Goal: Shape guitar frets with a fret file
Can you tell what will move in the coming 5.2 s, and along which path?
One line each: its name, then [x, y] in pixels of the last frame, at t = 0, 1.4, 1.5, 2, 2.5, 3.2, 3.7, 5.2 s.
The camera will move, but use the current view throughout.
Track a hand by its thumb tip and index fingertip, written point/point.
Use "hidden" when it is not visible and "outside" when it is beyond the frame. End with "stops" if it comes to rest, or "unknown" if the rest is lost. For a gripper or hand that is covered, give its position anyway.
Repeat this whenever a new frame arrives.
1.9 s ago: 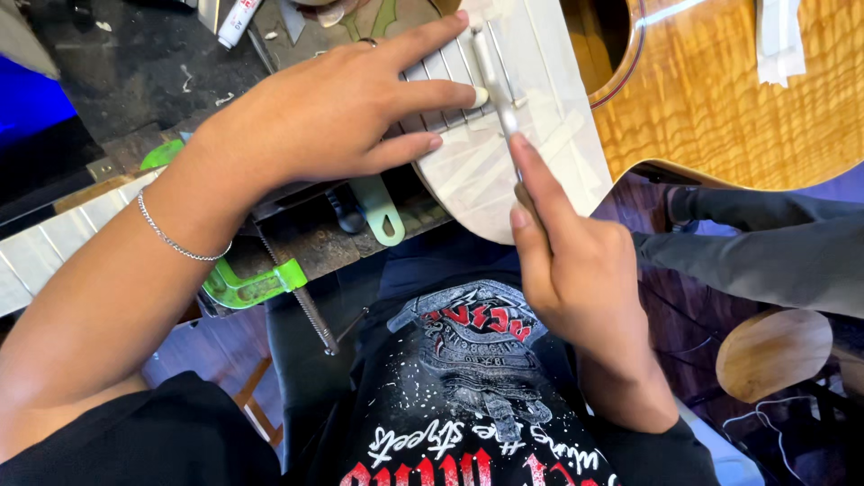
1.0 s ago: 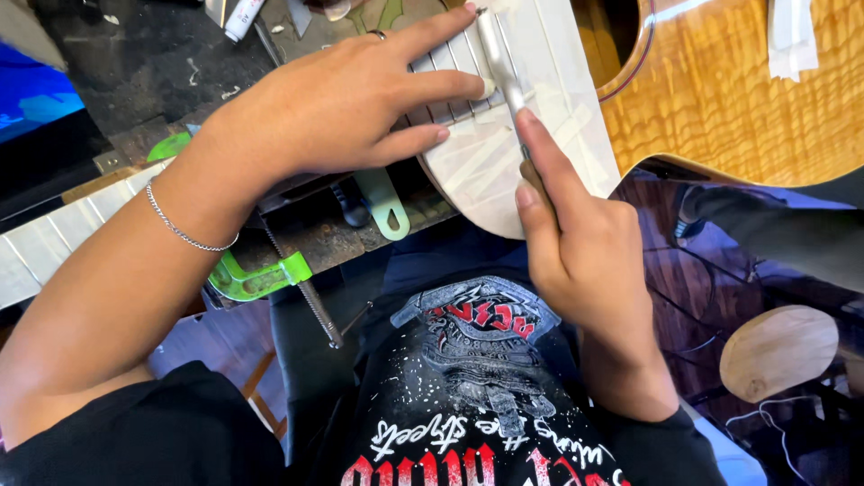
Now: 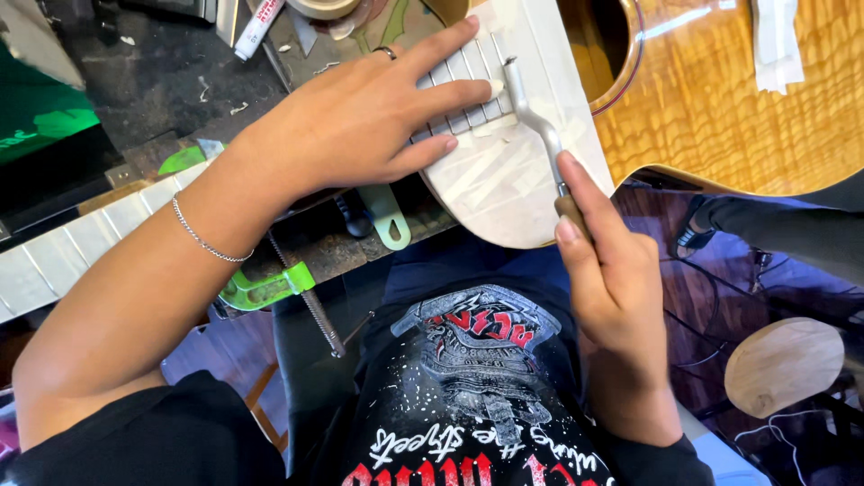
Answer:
metal fret file with wooden handle: [553, 150] [537, 139] [526, 101] [543, 154] [555, 154] [539, 188] [505, 185] [484, 156]
left hand: [450, 142]/[483, 94] [450, 142]/[487, 98] [451, 144]/[488, 100] [449, 142]/[483, 98] [440, 126]/[449, 25] [434, 141]/[416, 46] [414, 157]/[448, 127] [411, 159]/[441, 126]
right hand: [566, 227]/[569, 163] [548, 221]/[551, 151] [539, 183]/[540, 112] [552, 232]/[555, 167] [556, 250]/[585, 173] [549, 255]/[555, 197] [515, 263]/[516, 202] [492, 231]/[491, 174]

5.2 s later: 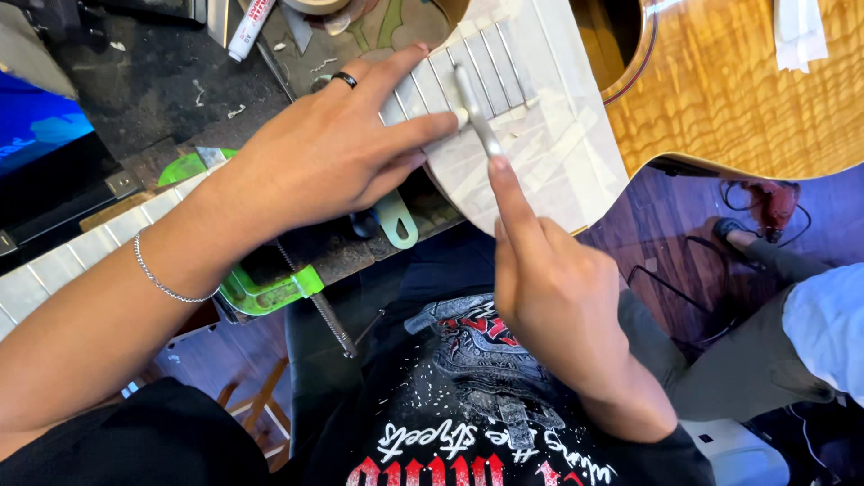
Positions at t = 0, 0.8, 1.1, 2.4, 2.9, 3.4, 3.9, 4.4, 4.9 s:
metal fret file with wooden handle: [493, 149] [471, 95] [491, 146] [474, 87] [489, 132] [497, 143] [475, 91] [473, 85] [499, 147]
right hand: [503, 225]/[501, 167] [486, 194]/[481, 120] [509, 225]/[497, 167] [490, 183]/[482, 100] [508, 217]/[499, 145] [515, 229]/[506, 160] [493, 183]/[485, 104] [493, 179]/[485, 96] [517, 232]/[507, 167]

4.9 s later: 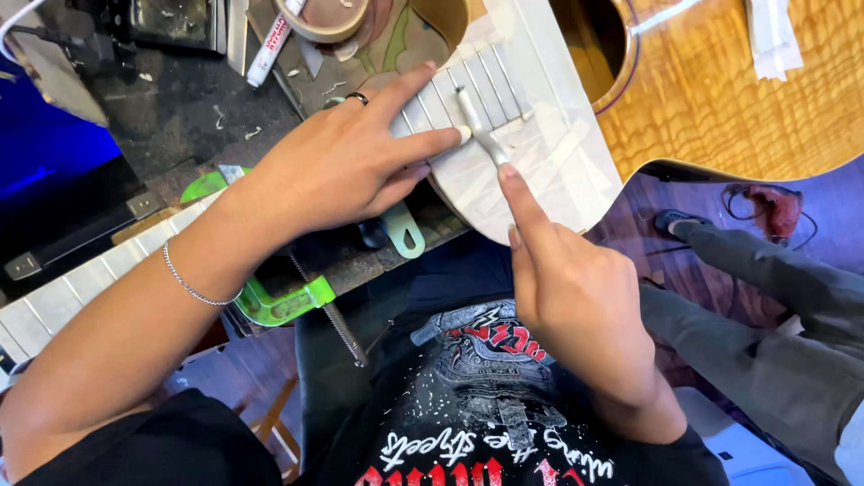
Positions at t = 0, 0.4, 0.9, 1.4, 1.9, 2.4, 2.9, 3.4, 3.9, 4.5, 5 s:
metal fret file with wooden handle: [499, 158] [502, 166] [495, 161] [470, 120] [475, 131] [502, 172] [506, 187] [492, 152] [486, 135] [512, 194] [524, 168]
right hand: [520, 237]/[508, 176] [522, 243]/[511, 183] [514, 239]/[505, 177] [487, 205]/[478, 134] [491, 212]/[486, 147] [517, 247]/[511, 189] [521, 257]/[515, 202] [508, 228]/[501, 167] [503, 217]/[497, 148] [524, 263]/[518, 213] [538, 237]/[535, 178]

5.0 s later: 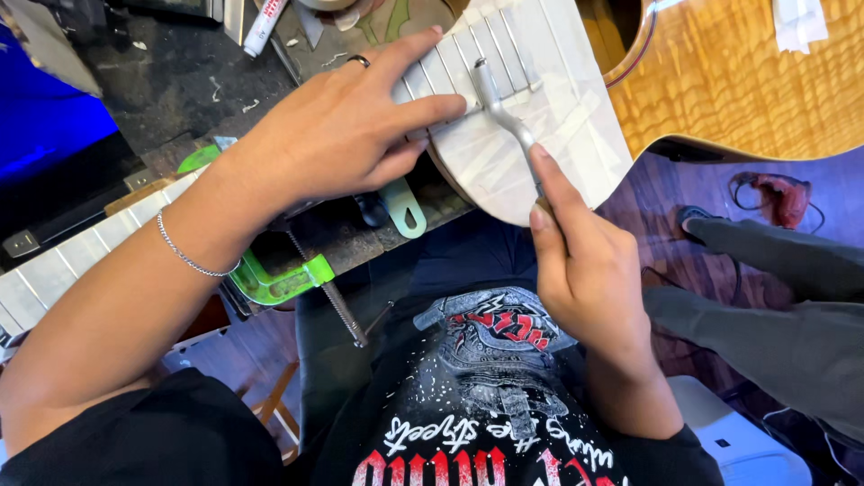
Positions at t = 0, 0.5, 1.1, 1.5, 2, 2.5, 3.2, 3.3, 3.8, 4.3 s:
metal fret file with wooden handle: [528, 142] [507, 139] [511, 174] [511, 170] [502, 142] [481, 109] [481, 103] [477, 94] [498, 145] [509, 165]
left hand: [413, 144]/[455, 104] [413, 151]/[459, 113] [409, 156]/[458, 117] [408, 153]/[457, 113] [411, 147]/[455, 113] [407, 148]/[452, 109] [410, 151]/[453, 115] [408, 146]/[452, 113] [406, 149]/[451, 113] [407, 154]/[458, 124]
right hand: [541, 214]/[539, 152] [521, 217]/[516, 155] [523, 242]/[519, 194] [521, 239]/[518, 188] [515, 216]/[511, 159] [497, 197]/[491, 124] [500, 188]/[492, 117] [497, 185]/[487, 107] [515, 223]/[508, 163] [522, 237]/[517, 183]

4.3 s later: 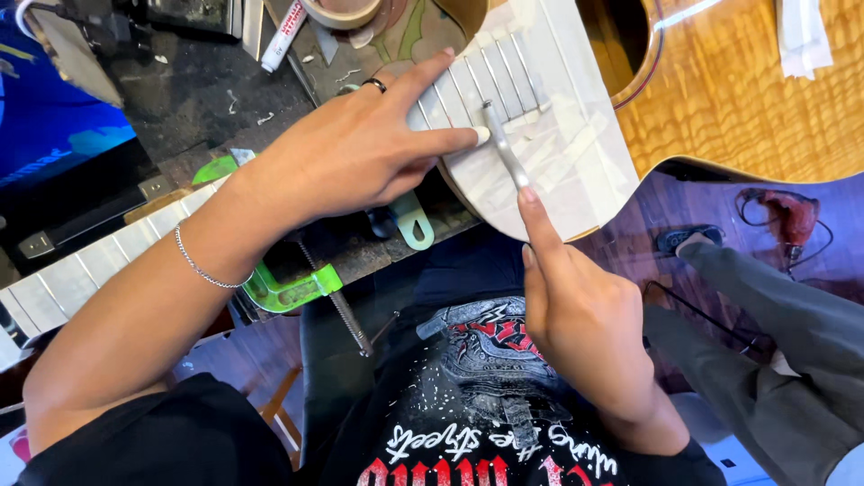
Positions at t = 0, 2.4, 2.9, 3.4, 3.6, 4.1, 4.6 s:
metal fret file with wooden handle: [521, 181] hidden hidden [513, 480] [579, 261] [554, 162] [535, 153]

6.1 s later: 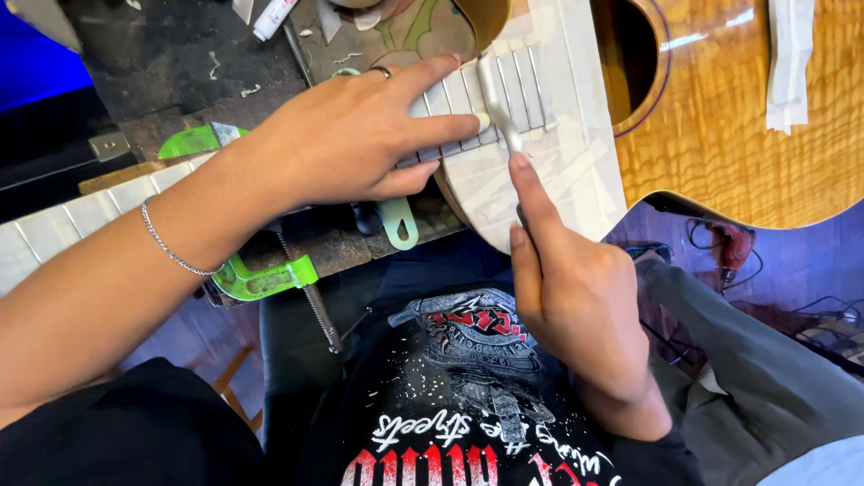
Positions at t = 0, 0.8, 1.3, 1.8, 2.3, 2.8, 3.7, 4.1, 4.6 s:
metal fret file with wooden handle: [513, 142] [524, 181] [515, 155] [518, 183] [513, 156] [520, 185] [518, 162] [519, 182] [516, 166]
right hand: [518, 234]/[522, 165] [529, 266]/[534, 202] [519, 243]/[526, 176] [521, 266]/[529, 204] [518, 244]/[522, 177] [525, 266]/[531, 205] [520, 250]/[525, 181] [521, 264]/[526, 198] [520, 256]/[527, 188]

